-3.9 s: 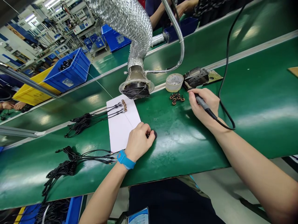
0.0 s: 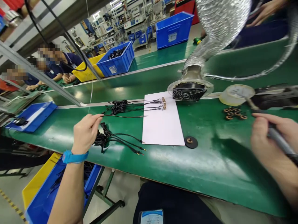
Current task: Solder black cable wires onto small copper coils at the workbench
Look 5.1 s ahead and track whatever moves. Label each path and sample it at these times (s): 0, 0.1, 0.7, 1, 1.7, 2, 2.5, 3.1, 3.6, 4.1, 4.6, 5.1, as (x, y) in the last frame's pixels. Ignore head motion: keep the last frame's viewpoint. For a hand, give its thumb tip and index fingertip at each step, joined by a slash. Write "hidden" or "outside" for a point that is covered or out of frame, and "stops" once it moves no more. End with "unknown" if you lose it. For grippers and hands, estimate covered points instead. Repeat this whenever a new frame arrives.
grey soldering iron: hidden (273, 141) (232, 155) (220, 147) (217, 143) (218, 141) (223, 141) (209, 149) (214, 144) (221, 148) (220, 151) (256, 162)
bundled black cable: (99, 118) (113, 118) (135, 134) (140, 134) stops
thin solder wire: (92, 90) (106, 88) (162, 75) (159, 71) (153, 73) (154, 72) (155, 72) (154, 75) (153, 76) (148, 77) (148, 79) (150, 80)
left hand: (102, 120)/(105, 116) (117, 121)/(119, 118) (186, 135)/(187, 135) (192, 136)/(189, 137) (195, 137)/(190, 138) (193, 135)/(190, 136) (194, 136)/(190, 139) (199, 151)/(194, 152) (200, 147)/(193, 149) (198, 145)/(193, 146) (193, 140)/(190, 141) (191, 137)/(190, 140)

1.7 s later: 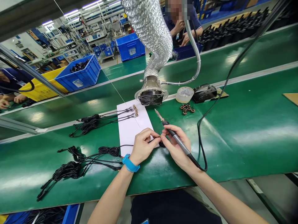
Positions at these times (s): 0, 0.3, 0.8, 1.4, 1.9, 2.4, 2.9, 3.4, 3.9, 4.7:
grey soldering iron: (177, 139) (177, 138) (180, 137) (172, 147) (174, 142) (180, 143) (181, 145) (203, 147) stops
thin solder wire: (114, 88) (115, 86) (115, 87) (115, 90) (114, 90) (110, 92) (111, 93) (114, 94) stops
left hand: (162, 138)/(159, 140) (160, 137)/(159, 138) (160, 138)/(159, 141) (167, 151)/(164, 152) (167, 147)/(163, 149) (164, 145)/(163, 147) (162, 141)/(160, 142) (161, 138)/(161, 140) stops
right hand: (162, 136)/(165, 127) (162, 137)/(166, 127) (164, 137)/(165, 126) (167, 149)/(154, 142) (161, 140)/(156, 132) (166, 143)/(162, 134) (171, 141)/(168, 133) (186, 140)/(181, 141) (183, 140)/(179, 142) (185, 140)/(181, 140)

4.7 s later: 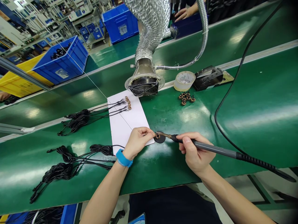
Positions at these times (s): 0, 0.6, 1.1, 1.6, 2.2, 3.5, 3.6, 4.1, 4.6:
grey soldering iron: (203, 146) (204, 145) (171, 139) (166, 141) (180, 142) (206, 150) (207, 150) (196, 147) (167, 140)
right hand: (183, 137)/(178, 138) (184, 136)/(179, 137) (162, 135)/(157, 126) (159, 137)/(152, 128) (170, 137)/(167, 129) (190, 139)/(182, 142) (191, 139)/(182, 142) (179, 137)/(174, 134) (160, 137)/(155, 127)

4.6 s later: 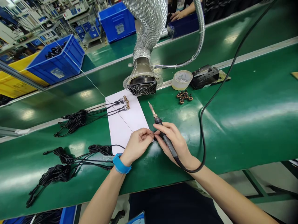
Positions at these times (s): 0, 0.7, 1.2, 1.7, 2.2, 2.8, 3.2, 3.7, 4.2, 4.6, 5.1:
grey soldering iron: (166, 139) (167, 141) (179, 143) (203, 167) (198, 166) (200, 167) (199, 166) (203, 166) (201, 163) (175, 147) (170, 146)
thin solder wire: (95, 86) (93, 88) (94, 87) (96, 87) (96, 88) (96, 88) (96, 88) (96, 88) (96, 88) (94, 85) (86, 72)
right hand: (159, 136)/(154, 126) (160, 138)/(156, 128) (170, 139)/(168, 130) (186, 154)/(180, 153) (182, 153)/(176, 152) (184, 153)/(178, 153) (183, 153)/(177, 153) (187, 151)/(180, 151) (186, 149)/(180, 148) (167, 143)/(163, 131) (166, 143)/(159, 131)

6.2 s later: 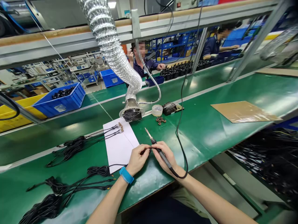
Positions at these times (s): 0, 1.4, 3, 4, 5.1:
grey soldering iron: (162, 154) (160, 158) hidden (124, 133) (182, 139)
small copper coil: (151, 148) hidden hidden (119, 132) (125, 131)
bundled black cable: (100, 171) (93, 182) (95, 169) (74, 151) (83, 147)
thin solder wire: (100, 105) (90, 96) (81, 121) (84, 113) (109, 102)
left hand: (150, 149)/(153, 149) (151, 152)/(149, 154) (87, 173)/(87, 167) (94, 150)/(95, 152) (161, 125)/(160, 124)

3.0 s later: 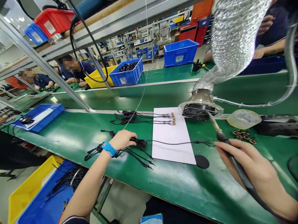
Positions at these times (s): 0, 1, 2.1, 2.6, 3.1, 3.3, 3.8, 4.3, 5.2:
grey soldering iron: hidden (177, 126) outside outside (290, 190) stops
small copper coil: hidden (171, 123) (181, 125) stops
bundled black cable: (139, 142) (130, 121) (137, 123) stops
small copper coil: hidden hidden (241, 136) (235, 151) (224, 154) (224, 155) (223, 156) (224, 156) (208, 159)
thin solder wire: (141, 98) (147, 92) (174, 85) (180, 95) (173, 95) (175, 95) (175, 95) (176, 95) (171, 101)
left hand: (135, 143)/(136, 139) (146, 129)/(145, 131) (242, 142)/(240, 140) (239, 155)/(239, 154) (226, 160)/(228, 155) (226, 158)/(228, 158) (226, 161)/(222, 157) (225, 159)/(228, 158) (210, 161)/(209, 161)

